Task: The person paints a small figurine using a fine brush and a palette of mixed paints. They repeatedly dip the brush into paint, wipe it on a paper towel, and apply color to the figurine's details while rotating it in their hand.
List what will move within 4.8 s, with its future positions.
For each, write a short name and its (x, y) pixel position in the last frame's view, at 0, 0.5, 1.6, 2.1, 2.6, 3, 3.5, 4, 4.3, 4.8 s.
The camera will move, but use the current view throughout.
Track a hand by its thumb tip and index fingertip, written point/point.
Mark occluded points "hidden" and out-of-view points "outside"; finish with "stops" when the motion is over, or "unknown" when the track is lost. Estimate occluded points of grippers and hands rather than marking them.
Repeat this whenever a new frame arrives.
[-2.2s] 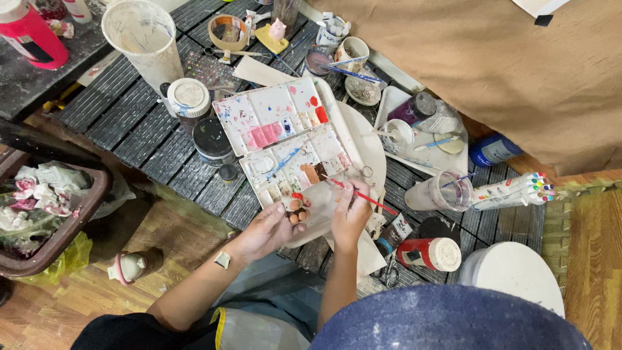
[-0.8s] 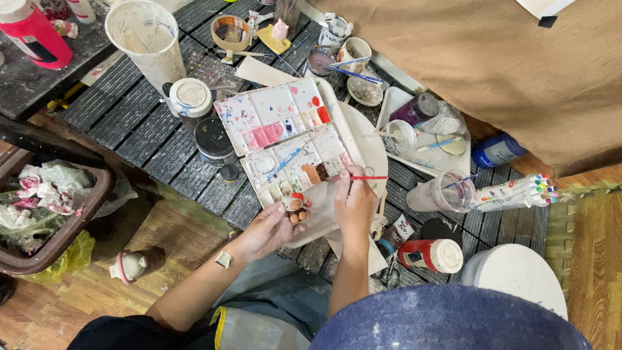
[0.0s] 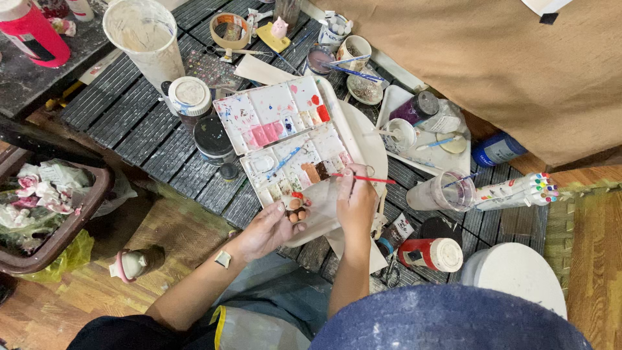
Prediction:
red fine paintbrush: (359, 178) (363, 178) (364, 190) (365, 197) (369, 197) (370, 194) (373, 245) (345, 257) stops
right hand: (350, 171)/(347, 169) (351, 171)/(350, 168) (351, 181)/(350, 177) (352, 187)/(351, 183) (358, 188)/(355, 185) (356, 185)/(355, 183) (360, 230)/(360, 231) (335, 242)/(337, 237) stops

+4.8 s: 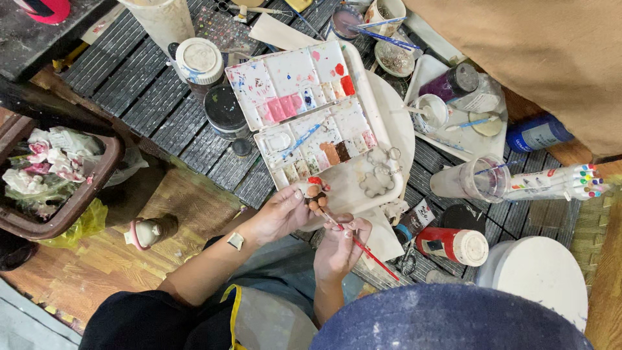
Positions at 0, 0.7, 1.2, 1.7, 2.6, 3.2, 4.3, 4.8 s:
red fine paintbrush: (361, 245) (361, 243) (360, 244) (361, 244) (359, 244) (359, 243) (358, 241) (380, 248)
right hand: (349, 230)/(352, 224) (348, 228)/(352, 220) (349, 229)/(351, 221) (351, 229)/(352, 223) (347, 229)/(350, 223) (347, 229)/(350, 221) (345, 226)/(346, 222) (365, 231)/(365, 224)

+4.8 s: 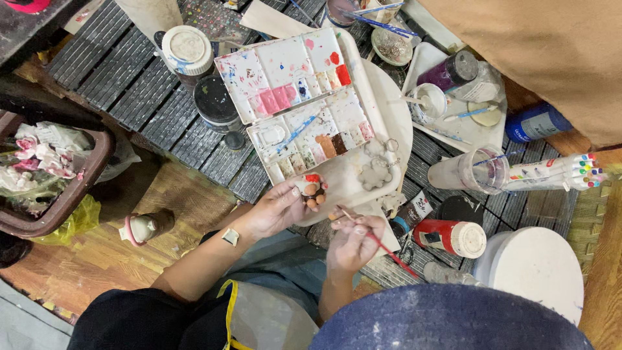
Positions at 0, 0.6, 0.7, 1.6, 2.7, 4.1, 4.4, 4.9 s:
small painted figurine: (312, 191) (315, 198) (316, 198) (321, 203) (319, 203) (320, 202) (320, 202) (316, 197)
red fine paintbrush: (378, 242) (387, 176) (390, 177) (378, 247) (378, 245) (377, 242) (376, 241) (374, 246)
left hand: (295, 188)/(317, 187) (302, 191)/(319, 195) (301, 192)/(320, 194) (306, 208)/(326, 190) (304, 206)/(326, 192) (304, 205)/(326, 190) (304, 204)/(326, 190) (306, 197)/(325, 184)
right hand: (362, 225)/(363, 219) (355, 182)/(344, 193) (360, 183)/(349, 191) (359, 232)/(357, 228) (352, 226)/(355, 223) stops

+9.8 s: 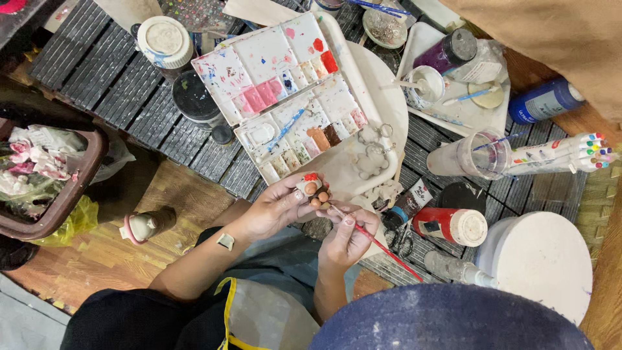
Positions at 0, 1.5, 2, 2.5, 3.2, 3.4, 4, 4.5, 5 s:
small painted figurine: (313, 190) (311, 179) (311, 194) (309, 186) (317, 186) (315, 186) (308, 192) (317, 203) (321, 203)
red fine paintbrush: (376, 242) (366, 235) (366, 234) (375, 235) (365, 244) (365, 244) (359, 247) (378, 243) (383, 243)
left hand: (301, 192)/(319, 177) (298, 190)/(311, 164) (298, 206)/(315, 181) (302, 199)/(308, 169) (303, 189)/(321, 175) (300, 189)/(323, 177) (296, 189)/(312, 185) (305, 202)/(322, 184) (308, 203)/(322, 186)
right hand: (350, 217)/(354, 212) (350, 212)/(353, 210) (353, 214)/(357, 208) (360, 220)/(355, 215) (349, 228)/(356, 225) (350, 230)/(357, 226) (340, 233)/(346, 227) (365, 235)/(355, 226) (372, 235)/(363, 227)

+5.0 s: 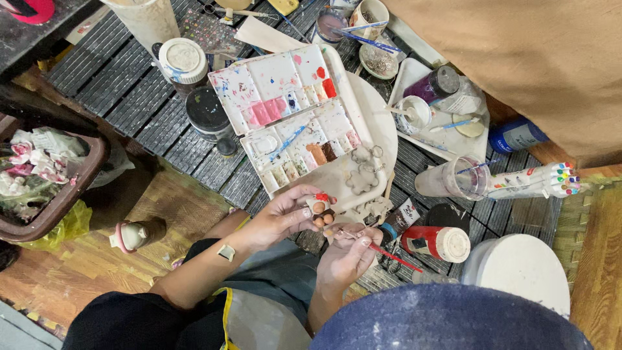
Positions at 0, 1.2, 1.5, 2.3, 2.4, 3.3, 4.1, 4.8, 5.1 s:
red fine paintbrush: (378, 249) (359, 253) (362, 252) (371, 250) (372, 251) (377, 250) stops
right hand: (368, 241)/(359, 234) (352, 244)/(349, 234) (352, 239)/(351, 231) (361, 236)/(356, 230) (361, 234)/(356, 229) (363, 232)/(356, 225) (359, 232)/(353, 227) (361, 231)/(356, 228) (367, 230)/(359, 225)

